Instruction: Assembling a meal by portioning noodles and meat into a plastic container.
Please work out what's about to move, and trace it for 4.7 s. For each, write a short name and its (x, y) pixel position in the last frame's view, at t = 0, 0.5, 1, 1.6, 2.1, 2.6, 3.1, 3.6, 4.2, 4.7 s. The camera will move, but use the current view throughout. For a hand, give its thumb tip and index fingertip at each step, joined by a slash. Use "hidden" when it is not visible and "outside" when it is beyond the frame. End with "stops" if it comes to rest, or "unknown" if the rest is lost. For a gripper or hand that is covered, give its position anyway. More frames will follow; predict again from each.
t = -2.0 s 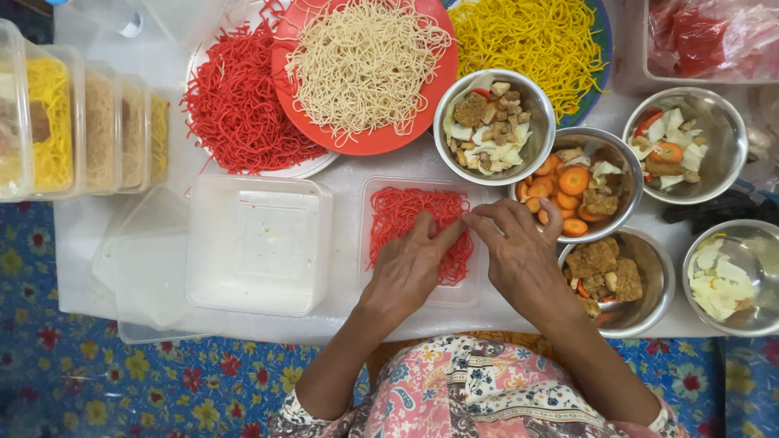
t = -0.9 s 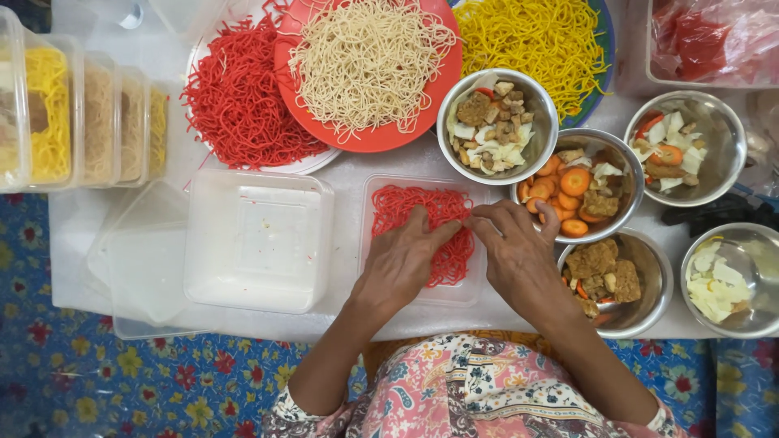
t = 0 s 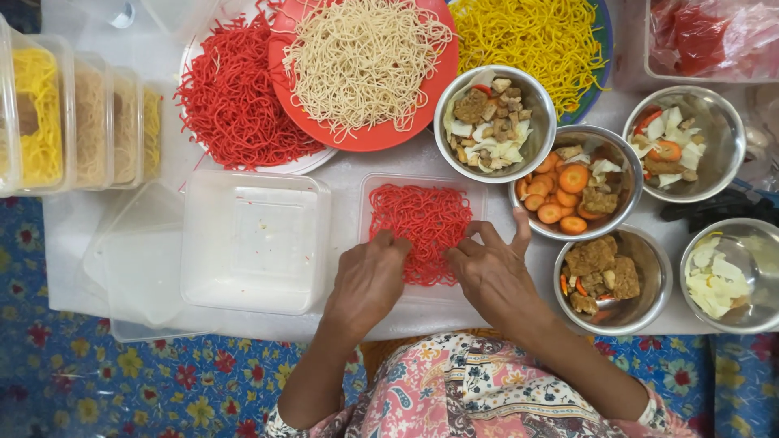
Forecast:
left hand: (393, 258)/(402, 259) (391, 270)/(405, 279) (382, 272)/(392, 279) (395, 244)/(420, 242) (398, 257)/(414, 262) (413, 261)/(434, 264) (386, 264)/(400, 266) (382, 266)/(393, 262) (394, 271)/(396, 277) (380, 288)/(369, 279)
right hand: (454, 261)/(454, 262) (441, 261)/(430, 253) (455, 262)/(441, 261) (471, 256)/(447, 248) (471, 252)/(457, 255) (487, 240)/(468, 244) (473, 251)/(451, 252) (465, 264)/(442, 260) (451, 277)/(444, 274) (447, 287)/(436, 272)

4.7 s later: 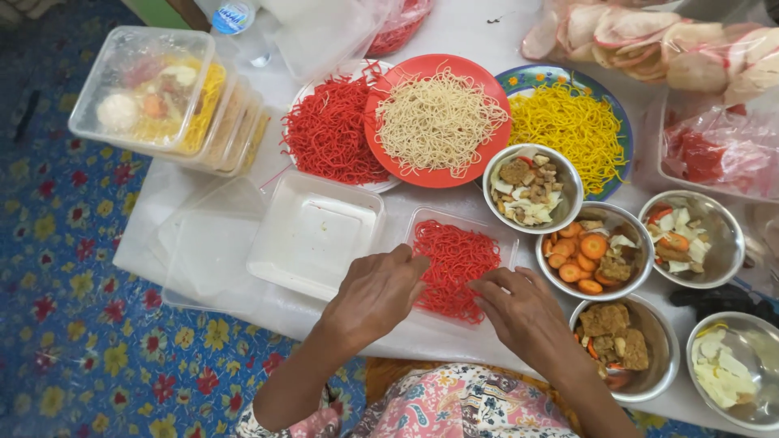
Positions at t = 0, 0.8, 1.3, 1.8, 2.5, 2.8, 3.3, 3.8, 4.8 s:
left hand: (423, 285)/(416, 275) (281, 134)/(286, 139) (316, 90)/(304, 103) (313, 82)/(305, 93) (370, 63)/(377, 64) (342, 124)/(344, 87) (323, 142)/(305, 113) (321, 146)/(310, 113) (301, 108)/(305, 87)
right hand: (478, 299)/(471, 285) (433, 209)/(424, 200) (436, 197)/(433, 185) (461, 205)/(454, 193) (478, 218)/(474, 203) (466, 216)/(462, 205) (404, 160)/(395, 135) (353, 124)/(332, 103) (325, 109)/(319, 95)

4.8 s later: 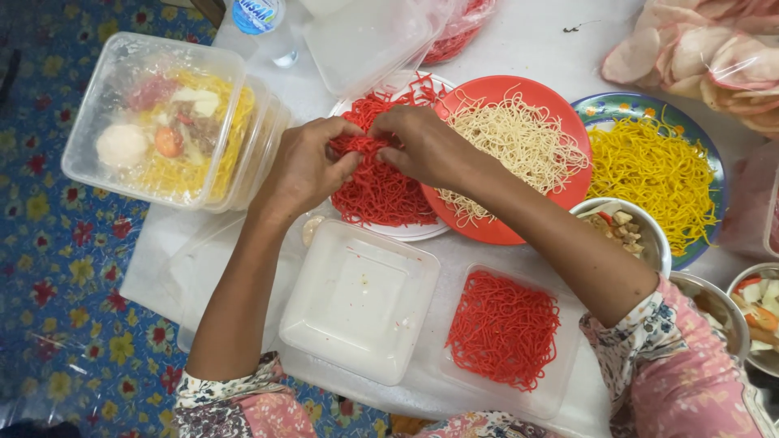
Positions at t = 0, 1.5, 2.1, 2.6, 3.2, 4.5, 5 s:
small handful of red noodles: (363, 145) (538, 358) (540, 351) (526, 338) (521, 363) hidden hidden
left hand: (355, 157)/(360, 132) (526, 376)/(526, 352) (522, 355)/(533, 347) (520, 359)/(514, 332) (530, 383)/(532, 371) (516, 373)/(519, 365) (487, 338)/(493, 326)
right hand: (381, 157)/(375, 140) (556, 378)/(549, 357) (558, 358)/(553, 345) (548, 350)/(546, 330) (531, 372)/(526, 356) (561, 365)/(561, 359) (533, 374)/(522, 350)

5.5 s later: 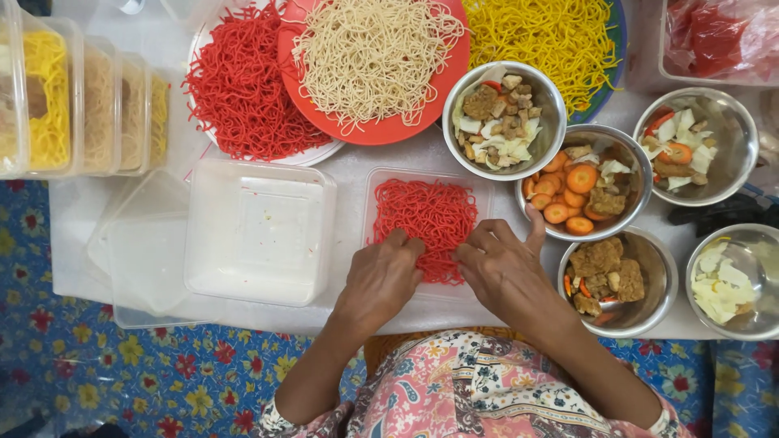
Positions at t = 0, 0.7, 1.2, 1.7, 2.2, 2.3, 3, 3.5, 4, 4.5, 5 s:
left hand: (417, 270)/(419, 257) (421, 234)/(420, 222) (445, 218)/(464, 200) (442, 222)/(461, 201) (445, 230)/(472, 220) (444, 224)/(475, 201) (398, 238)/(414, 225) (382, 235)/(396, 203) (377, 243)/(394, 240) (386, 254)/(398, 261) (393, 269)/(408, 273)
right hand: (462, 267)/(464, 263) (482, 246)/(475, 236) (488, 248)/(482, 234) (486, 249)/(481, 234) (487, 248)/(481, 236) (487, 248)/(481, 236) (467, 240)/(457, 228) (462, 223)/(432, 200) (464, 246)/(465, 242) (460, 255)/(461, 247) (478, 258)/(465, 260)

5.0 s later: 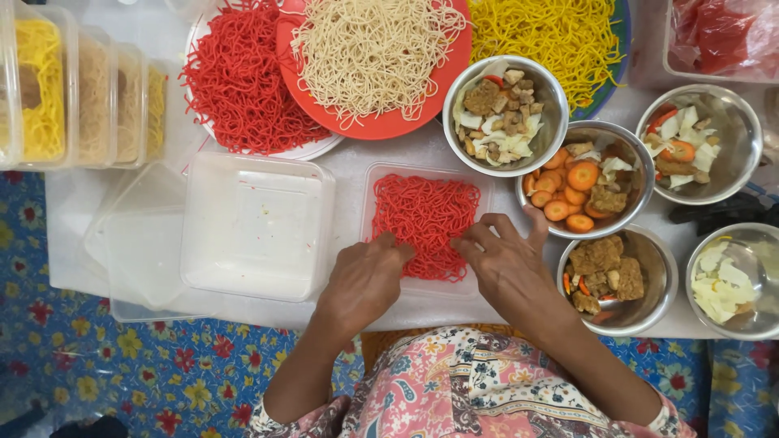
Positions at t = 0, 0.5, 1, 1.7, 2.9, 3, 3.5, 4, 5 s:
left hand: (391, 265)/(406, 269) (394, 272)/(411, 276) (394, 272)/(408, 281) (393, 265)/(409, 271) (409, 267)/(428, 270) (394, 262)/(408, 262) (376, 257)/(388, 261) (376, 252)/(389, 247) (397, 237)/(418, 203)
right hand: (477, 255)/(464, 257) (474, 261)/(457, 264) (470, 267)/(458, 274) (482, 265)/(464, 270) (481, 268)/(453, 251) (482, 264)/(457, 254) (480, 266)/(452, 254) (480, 263)/(457, 254) (482, 267)/(461, 264)

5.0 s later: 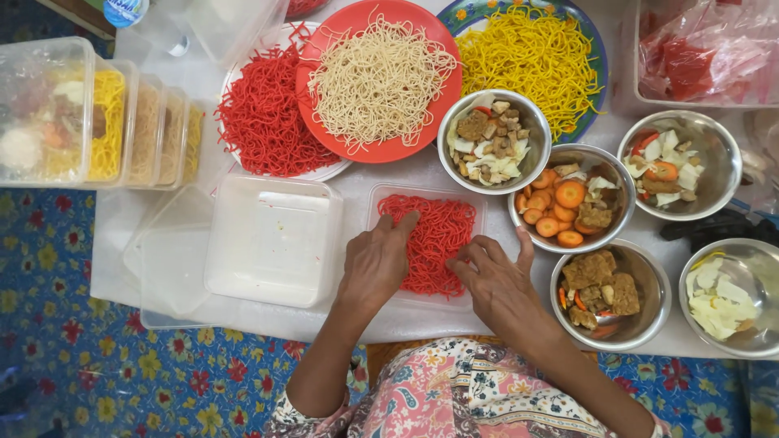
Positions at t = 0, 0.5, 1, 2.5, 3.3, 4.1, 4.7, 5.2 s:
left hand: (395, 244)/(414, 215) (386, 248)/(401, 226) (389, 250)/(403, 228) (269, 92)/(258, 99) (293, 90)/(291, 86) (260, 89)/(269, 84) (316, 101)/(307, 110) (312, 86)/(298, 107)
right hand: (474, 274)/(455, 271) (477, 273)/(456, 270) (476, 275)/(455, 270) (456, 258)/(444, 244) stops

